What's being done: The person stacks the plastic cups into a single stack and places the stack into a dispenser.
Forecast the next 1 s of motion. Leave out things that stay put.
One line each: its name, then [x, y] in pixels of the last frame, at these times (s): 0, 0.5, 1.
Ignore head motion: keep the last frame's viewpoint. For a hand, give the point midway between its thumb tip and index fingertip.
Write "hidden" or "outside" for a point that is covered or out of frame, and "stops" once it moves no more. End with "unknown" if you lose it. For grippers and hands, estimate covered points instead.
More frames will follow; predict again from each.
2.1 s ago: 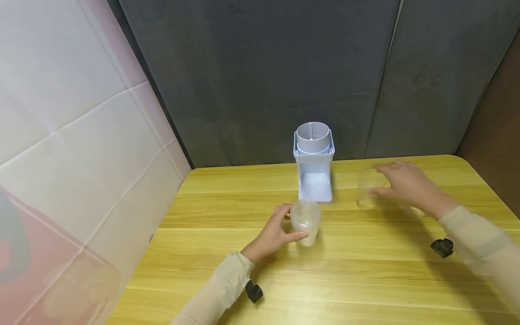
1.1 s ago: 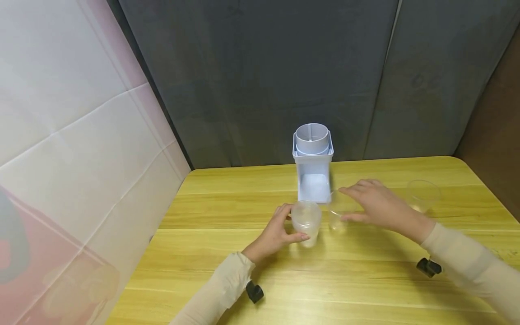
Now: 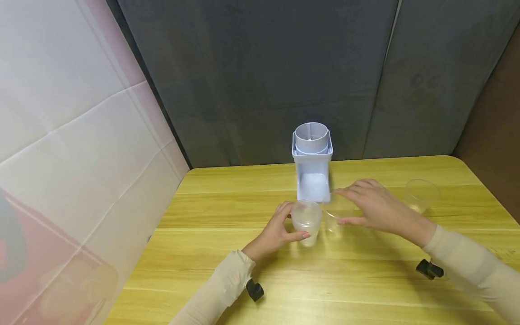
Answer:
clear plastic cup: [338, 213] [339, 197] [340, 187]
right hand: [325, 206] [328, 194] [328, 184]

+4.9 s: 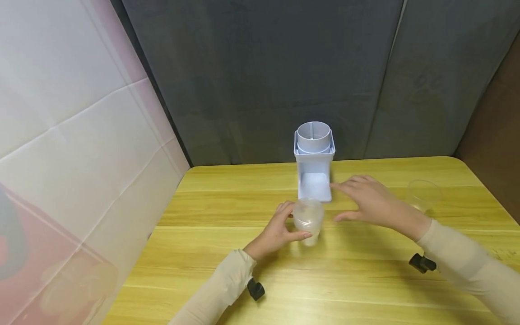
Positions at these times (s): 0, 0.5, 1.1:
right hand: [322, 202] [358, 187] [399, 185]

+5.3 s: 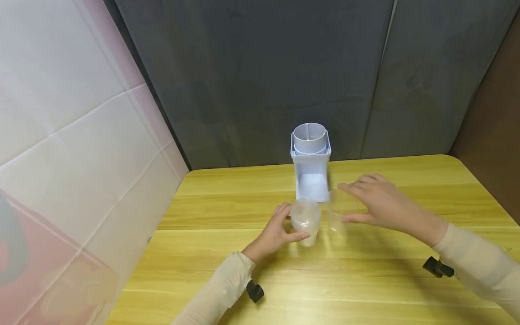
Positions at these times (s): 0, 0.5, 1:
clear plastic cup: [343, 209] [341, 195] [340, 189]
right hand: [329, 203] [330, 189] [328, 184]

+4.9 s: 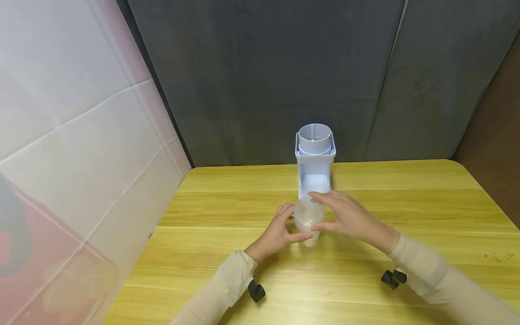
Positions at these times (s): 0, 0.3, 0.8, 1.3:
stack of clear plastic cups: [310, 221] [309, 221] [315, 210] [318, 187]
left hand: [298, 221] [299, 221] [302, 210] [303, 188]
right hand: [299, 210] [300, 209] [306, 198] [311, 174]

